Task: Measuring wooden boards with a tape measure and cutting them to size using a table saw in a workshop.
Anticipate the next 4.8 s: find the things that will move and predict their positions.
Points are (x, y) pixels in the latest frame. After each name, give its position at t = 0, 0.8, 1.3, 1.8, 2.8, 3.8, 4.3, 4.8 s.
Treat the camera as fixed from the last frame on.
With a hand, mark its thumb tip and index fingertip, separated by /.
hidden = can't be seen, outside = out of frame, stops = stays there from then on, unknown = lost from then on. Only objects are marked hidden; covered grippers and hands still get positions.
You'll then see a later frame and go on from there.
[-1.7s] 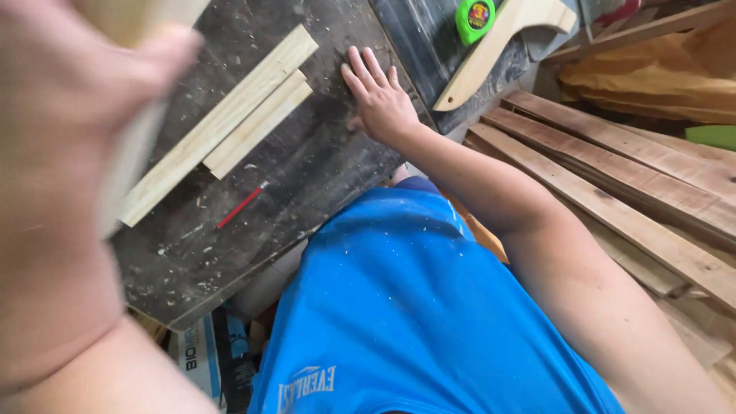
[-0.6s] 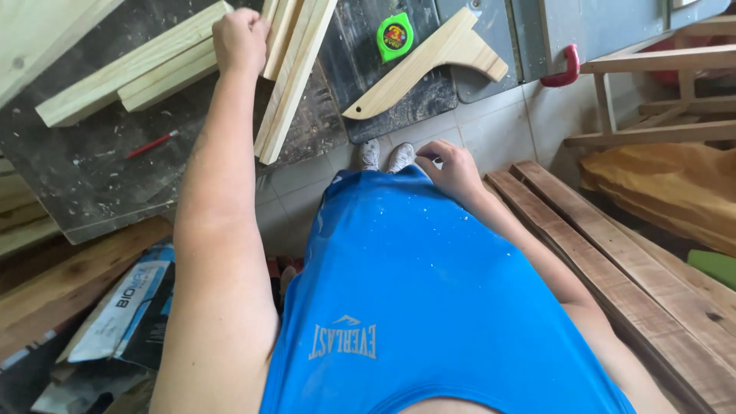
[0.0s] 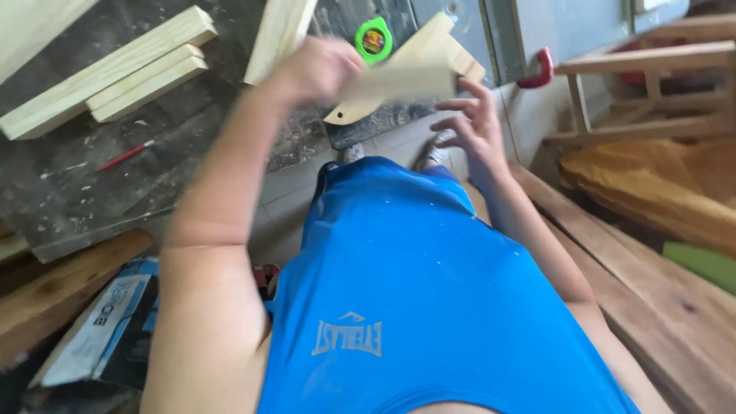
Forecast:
short pale wooden board: (397, 80) (577, 64) (584, 18) (593, 9) (590, 0) (591, 6) (607, 2) (589, 6)
left hand: (355, 62)/(365, 67) (571, 120)/(582, 97) (575, 101)/(598, 48) (588, 76)/(601, 27) (604, 60)/outside (589, 80)/(607, 40) (601, 62)/(602, 40) (587, 63)/(595, 20)
right hand: (450, 121)/(461, 89) (598, 89)/(598, 92) (591, 67)/(598, 42) (595, 91)/(604, 30) (588, 66)/(595, 3) (609, 53)/(609, 25) (606, 72)/(614, 32) (596, 64)/(598, 30)

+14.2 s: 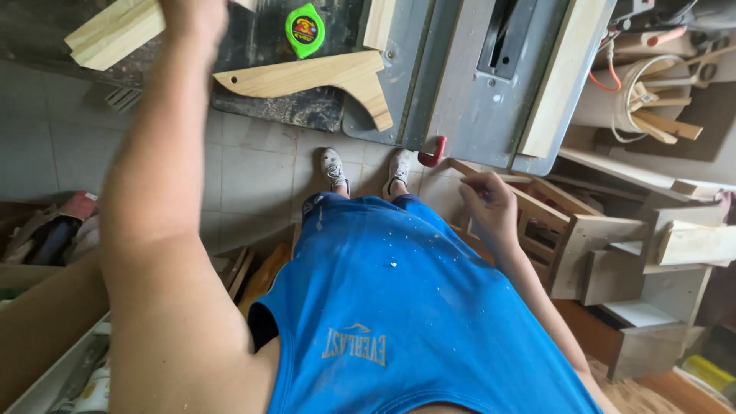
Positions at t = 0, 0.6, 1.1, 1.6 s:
short pale wooden board: hidden (479, 126) (477, 118) (475, 108)
right hand: (461, 185)/(463, 177) (468, 167)/(485, 140) (466, 167)/(482, 134) (469, 158)/(478, 128)

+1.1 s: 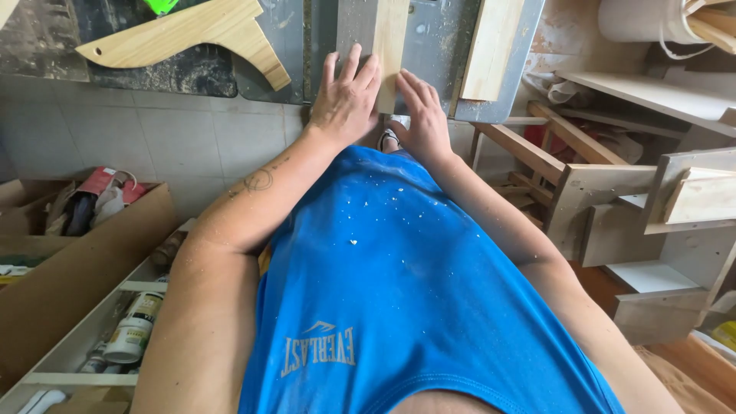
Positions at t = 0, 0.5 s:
left hand: (373, 98)/(378, 64) (372, 98)/(380, 49)

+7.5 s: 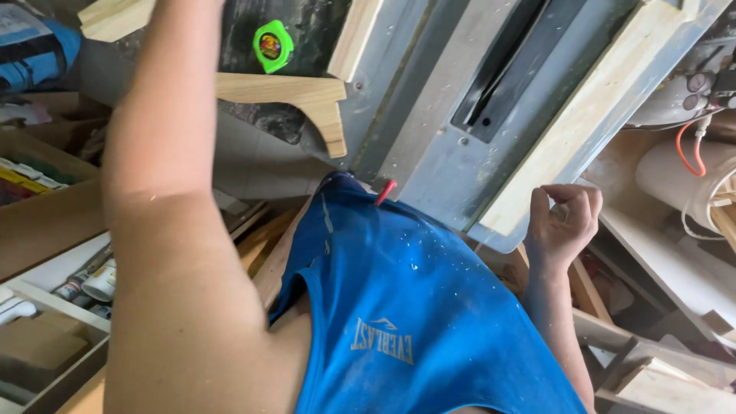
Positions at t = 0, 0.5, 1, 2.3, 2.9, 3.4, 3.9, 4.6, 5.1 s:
long pale wooden board: (121, 20) (121, 20) (139, 31) (414, 208) (409, 205) (414, 196) (420, 184) (423, 177) (423, 178)
right hand: (542, 188)/(544, 191) (359, 201)/(352, 207) (310, 224)/(313, 227) (400, 239)/(433, 212) (400, 226)/(424, 205) (405, 219)/(425, 197) (410, 205)/(434, 183) (422, 196)/(442, 173) (391, 240)/(411, 214)

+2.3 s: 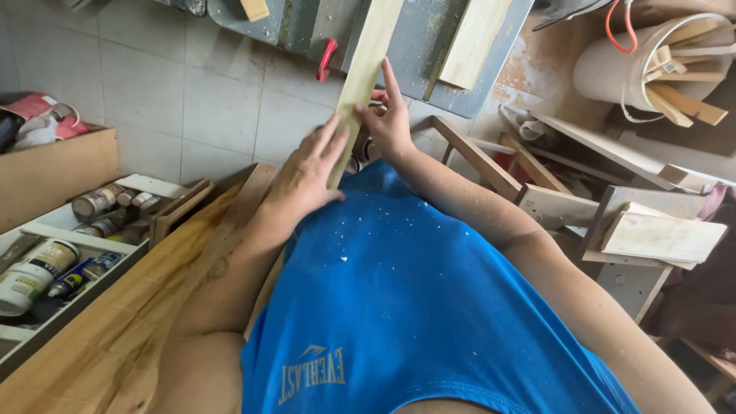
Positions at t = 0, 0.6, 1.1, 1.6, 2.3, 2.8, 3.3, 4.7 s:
long pale wooden board: (366, 69) (359, 69) (363, 57) (367, 40) (369, 29) (369, 34) (375, 28) (372, 16)
left hand: (345, 196)/(344, 125) (352, 155)/(347, 122) (346, 137)/(349, 112) (346, 126)/(356, 94) (353, 94)/(365, 63) (349, 98)/(370, 53) (351, 79)/(375, 29) (351, 38)/outside
right hand: (357, 105)/(388, 61) (354, 101)/(377, 59) (358, 90)/(376, 50) (361, 72)/(383, 30) (372, 56)/(390, 10) (347, 121)/(363, 69) (360, 105)/(366, 46) (372, 55)/outside

